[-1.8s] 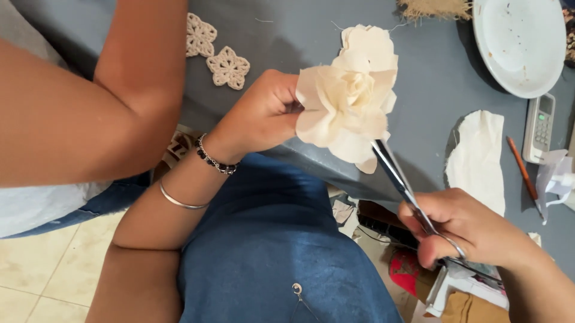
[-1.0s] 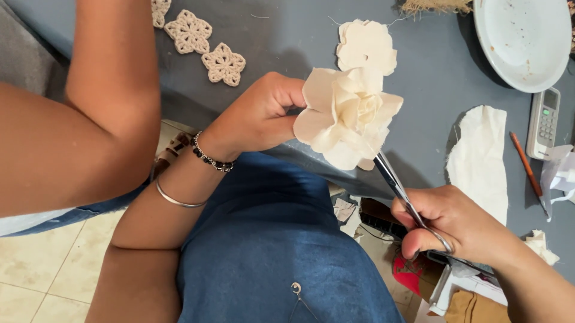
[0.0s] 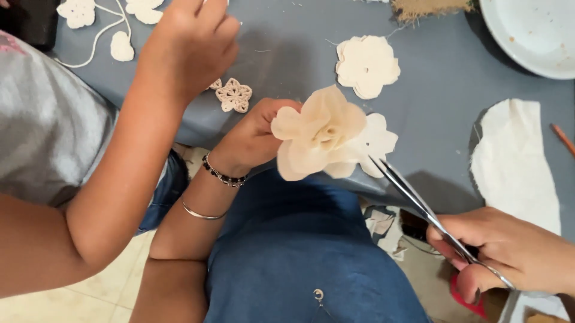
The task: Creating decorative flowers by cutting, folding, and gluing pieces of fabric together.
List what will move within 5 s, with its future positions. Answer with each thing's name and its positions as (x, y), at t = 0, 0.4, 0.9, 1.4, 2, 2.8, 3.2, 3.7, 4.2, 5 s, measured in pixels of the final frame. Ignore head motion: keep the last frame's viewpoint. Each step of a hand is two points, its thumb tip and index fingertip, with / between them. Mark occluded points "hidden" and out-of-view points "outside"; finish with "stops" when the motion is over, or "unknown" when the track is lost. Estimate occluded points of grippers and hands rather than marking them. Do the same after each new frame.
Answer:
cream fabric flower on a stick: (321, 134) (327, 149) (326, 167) (336, 168) (337, 156) (347, 162) (346, 163) (372, 158) (379, 187) (349, 194)
metal scissors: (429, 215) (413, 230) (412, 238) (413, 237) (412, 234) (413, 237) (414, 236) (464, 83) stops
left hand: (307, 137)/(312, 134) (317, 144)/(322, 145) (312, 158)/(335, 146) (320, 153)/(334, 156) (324, 151)/(340, 152) (329, 158)/(351, 153) (329, 157)/(343, 155) (345, 160)/(354, 146) (344, 171)/(362, 159) (373, 216)/(387, 160)
right hand: (446, 277)/(458, 257) (428, 308)/(442, 269) (420, 307)/(439, 274) (419, 296)/(433, 272) (411, 294)/(431, 272) (413, 289)/(437, 271) (421, 291)/(442, 272) (450, 162)/(444, 136) (364, 220)/(397, 153) (372, 199)/(364, 192)

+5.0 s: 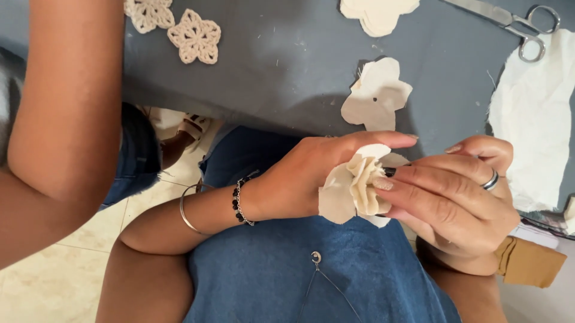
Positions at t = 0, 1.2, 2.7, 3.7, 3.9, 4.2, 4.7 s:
cream fabric flower on a stick: (359, 186) (358, 207) (372, 213) (345, 214) (340, 218) (335, 212) (379, 160)
left hand: (386, 211)/(408, 142) (394, 253)/(400, 199) (362, 216)/(379, 191) (373, 250)/(358, 201) (367, 228)/(348, 211) (373, 217)/(361, 208) (429, 236)/(423, 143)
right hand: (391, 198)/(379, 186) (352, 211)/(366, 196) (390, 227)/(392, 213) (349, 206)/(353, 207) (362, 212)/(357, 210) (409, 209)/(407, 187) (377, 168)/(373, 163)

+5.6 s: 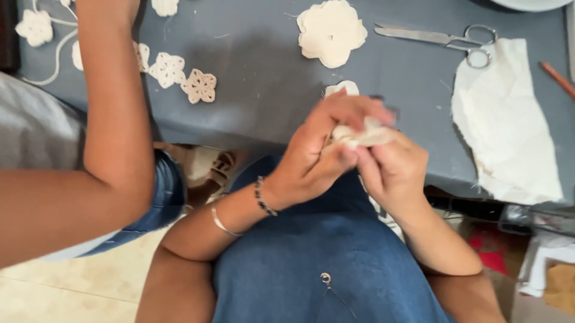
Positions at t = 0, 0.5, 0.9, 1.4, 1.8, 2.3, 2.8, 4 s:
cream fabric flower on a stick: (361, 135) (367, 154) (367, 158) (365, 153) (359, 157) (343, 155) (355, 118) (357, 98)
left hand: (353, 149)/(365, 129) (340, 163)/(346, 151) (341, 165)/(356, 158) (337, 159)/(321, 108) (347, 124)/(370, 102) (351, 125)/(372, 98) (336, 160)/(337, 94) (345, 124)/(355, 125)
right hand: (358, 145)/(354, 142) (359, 163)/(367, 161) (361, 178)/(371, 171) (371, 149)/(385, 165) (358, 151)/(366, 157) (356, 148)/(353, 147) (372, 124)/(371, 127) (359, 149)/(386, 119)

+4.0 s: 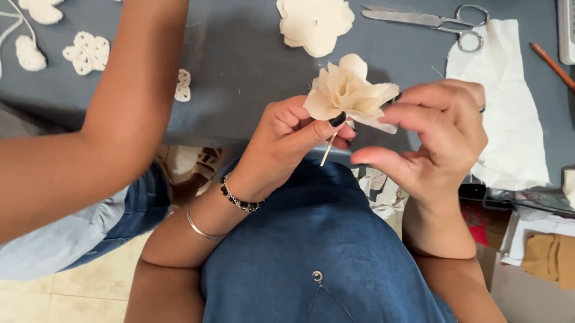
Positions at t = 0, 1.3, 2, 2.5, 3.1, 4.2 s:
cream fabric flower on a stick: (349, 94) (340, 123) (324, 152) (339, 152) (332, 137) (347, 175)
left hand: (337, 124)/(346, 123) (323, 143)/(320, 133) (358, 167)/(359, 141) (341, 141)/(360, 138) (344, 159)/(356, 92) (360, 156)/(383, 129)
right hand: (353, 151)/(380, 117) (343, 153)/(349, 148) (346, 156)/(359, 166) (340, 141)/(337, 143) (349, 149)/(356, 154) (361, 159)/(352, 159)

